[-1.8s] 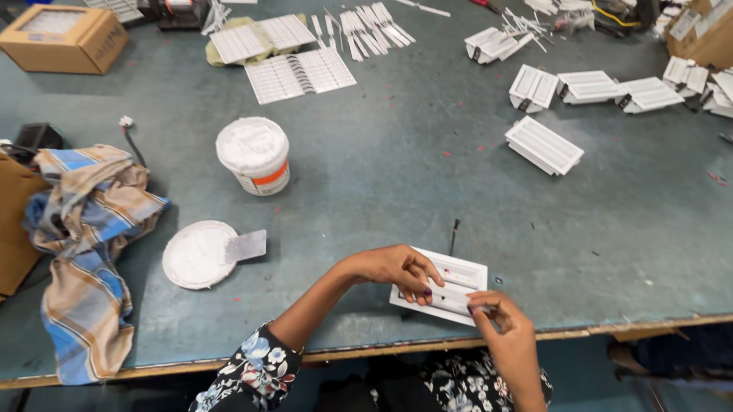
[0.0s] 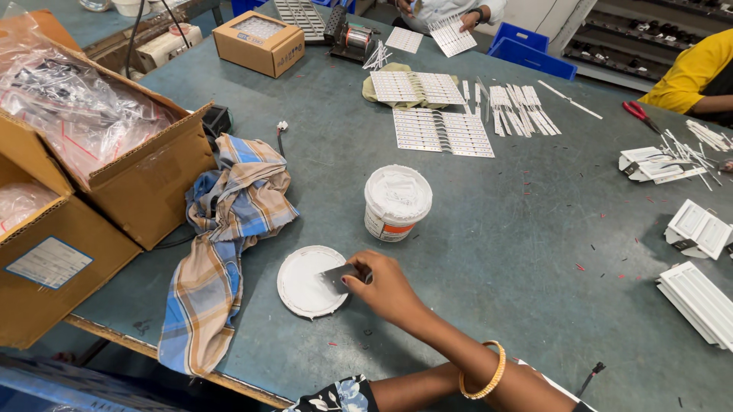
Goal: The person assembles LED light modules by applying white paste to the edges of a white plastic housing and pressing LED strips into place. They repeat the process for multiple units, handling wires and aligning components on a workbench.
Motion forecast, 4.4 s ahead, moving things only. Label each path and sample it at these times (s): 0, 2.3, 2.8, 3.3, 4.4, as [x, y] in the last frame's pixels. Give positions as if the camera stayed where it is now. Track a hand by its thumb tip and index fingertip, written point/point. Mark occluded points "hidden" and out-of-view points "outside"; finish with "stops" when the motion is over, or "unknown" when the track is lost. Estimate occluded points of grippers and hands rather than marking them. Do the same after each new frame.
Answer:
flat metal paste scraper: [341, 277] [425, 199] [422, 192] [434, 194] [520, 269]
right hand: [345, 278]/[346, 269] [426, 196]/[425, 185] [424, 190]/[424, 181] [437, 190]/[438, 183] [539, 275]/[544, 263]

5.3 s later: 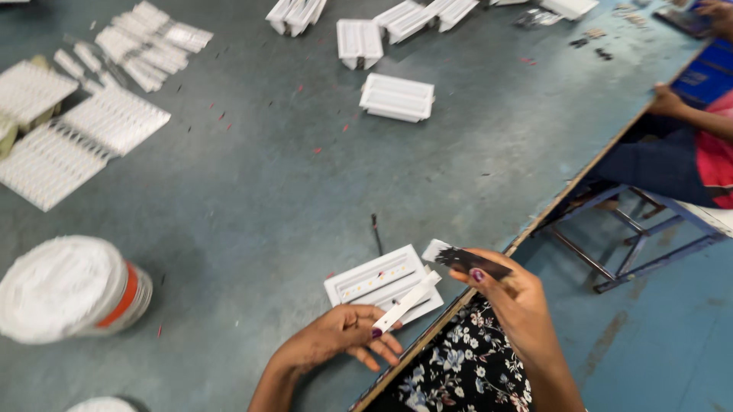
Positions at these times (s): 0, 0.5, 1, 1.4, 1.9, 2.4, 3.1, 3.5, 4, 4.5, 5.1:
flat metal paste scraper: [464, 261] [441, 313] [440, 315] [441, 315] [441, 315] [449, 313] [452, 314] [445, 309] [453, 316] [452, 298] [460, 312]
white LED strip: [407, 303] [415, 301] [417, 302] stops
left hand: [379, 330]/[396, 330] [387, 331]/[408, 319] [391, 331]/[411, 320] [392, 334]/[412, 322] [391, 333]/[412, 318] [393, 336]/[412, 323] [394, 336]/[414, 323] [394, 336]/[415, 321] [393, 337]/[415, 321] stops
right hand: [477, 274]/[465, 254] [465, 330]/[446, 312] [462, 336]/[438, 315] [467, 339]/[438, 316] [469, 338]/[439, 315] [484, 335]/[447, 309] [491, 340]/[449, 312] [480, 331]/[443, 305] [493, 341]/[453, 313] [485, 326]/[451, 298] [485, 332]/[458, 310]

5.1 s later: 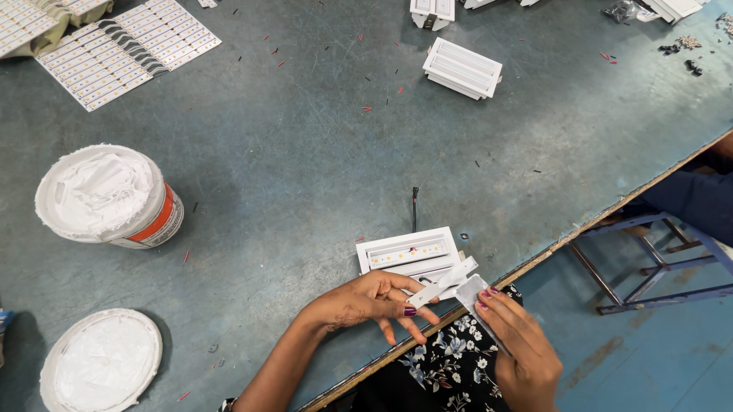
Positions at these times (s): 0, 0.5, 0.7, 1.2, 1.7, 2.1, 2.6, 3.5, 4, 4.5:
flat metal paste scraper: [481, 304] [450, 315] [445, 313] [444, 316] [446, 316] [451, 320] [454, 306] [453, 317] [470, 298] [480, 304]
white LED strip: [443, 283] [449, 284] [449, 283] [451, 287] stops
right hand: [502, 329]/[481, 302] [456, 335]/[450, 316] [450, 333]/[447, 314] [449, 339]/[444, 317] [454, 344]/[447, 320] [464, 339]/[455, 319] [483, 330]/[460, 305] [484, 340]/[458, 318] [499, 321]/[472, 295] [508, 326]/[483, 303]

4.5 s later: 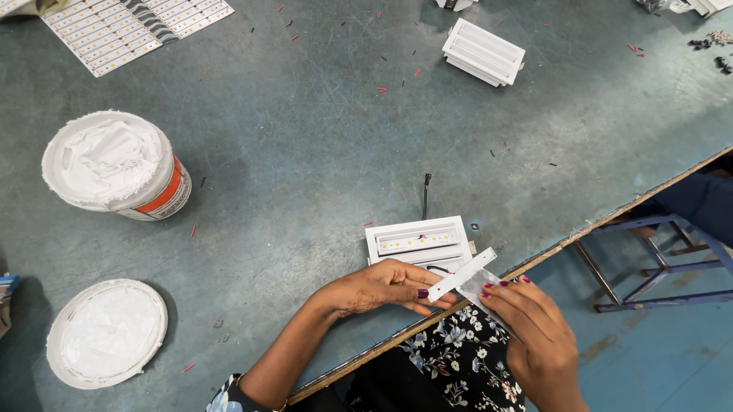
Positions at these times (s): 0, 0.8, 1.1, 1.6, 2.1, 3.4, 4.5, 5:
flat metal paste scraper: [487, 295] [481, 296] [459, 297] [478, 298] [489, 287] [476, 283] [491, 297] [301, 236]
white LED strip: [462, 275] [462, 273] [464, 272] [462, 274] [463, 278] [461, 270] [465, 268] [392, 231]
left hand: [424, 295]/[446, 285] [427, 295]/[448, 285] [426, 297]/[447, 285] [426, 295]/[449, 286] [426, 294]/[449, 285] [427, 292]/[447, 280] [432, 289]/[452, 280] [432, 240]/[455, 239]
right hand: [514, 319]/[490, 295] [510, 317]/[482, 294] [489, 314]/[464, 295] [511, 318]/[483, 298] [517, 313]/[492, 287] [504, 307]/[480, 282] [520, 323]/[498, 297] [327, 230]/[311, 222]

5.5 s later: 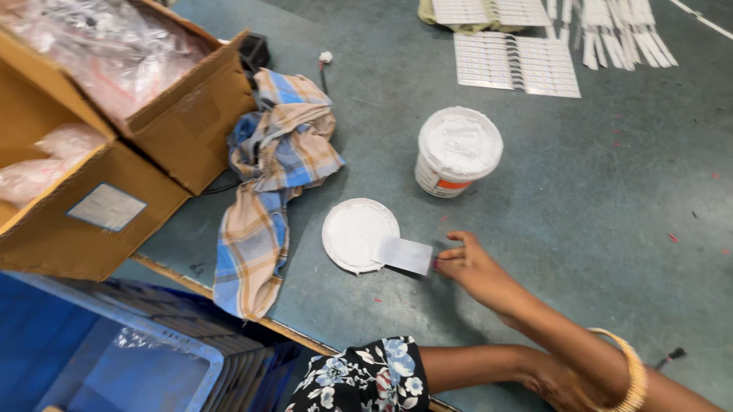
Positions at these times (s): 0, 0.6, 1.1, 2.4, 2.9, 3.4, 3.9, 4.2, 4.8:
white LED strip: [606, 404] outside outside outside outside outside outside outside outside
right hand: [438, 265]/[443, 241] outside outside outside outside outside outside outside outside

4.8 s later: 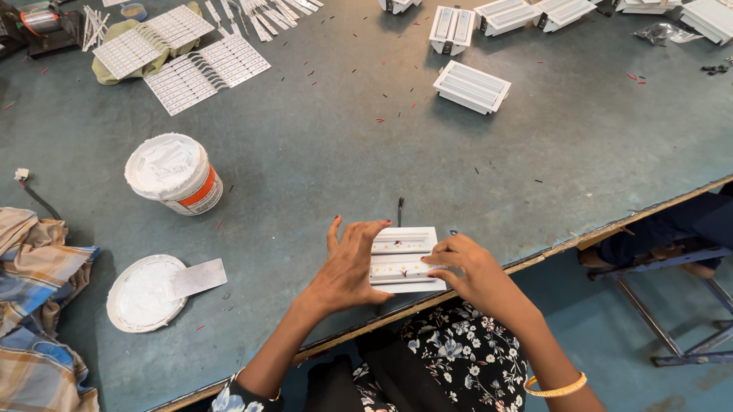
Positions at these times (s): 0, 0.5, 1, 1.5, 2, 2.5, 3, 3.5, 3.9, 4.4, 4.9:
white LED strip: [401, 270] [403, 281] [403, 286] [404, 275] [399, 275] [403, 282] [405, 283] [405, 270] [402, 267] [406, 275] [397, 278]
left hand: [391, 297]/[385, 223] [394, 309]/[383, 234] [397, 315]/[385, 242] [392, 308]/[388, 245] [389, 305]/[387, 278] [400, 318]/[399, 289] [384, 293]/[387, 273] [376, 279]/[376, 271] [378, 274]/[379, 262] [377, 284]/[381, 256] [375, 288]/[374, 283]
right hand: [432, 275]/[424, 259] [433, 292]/[422, 272] [435, 294]/[430, 279] [436, 279]/[421, 261] [421, 268]/[411, 253] [407, 270]/[398, 253] [403, 285]/[396, 262] [411, 278]/[402, 255] [413, 283]/[408, 271] [416, 282]/[414, 273] [415, 282]/[418, 274]

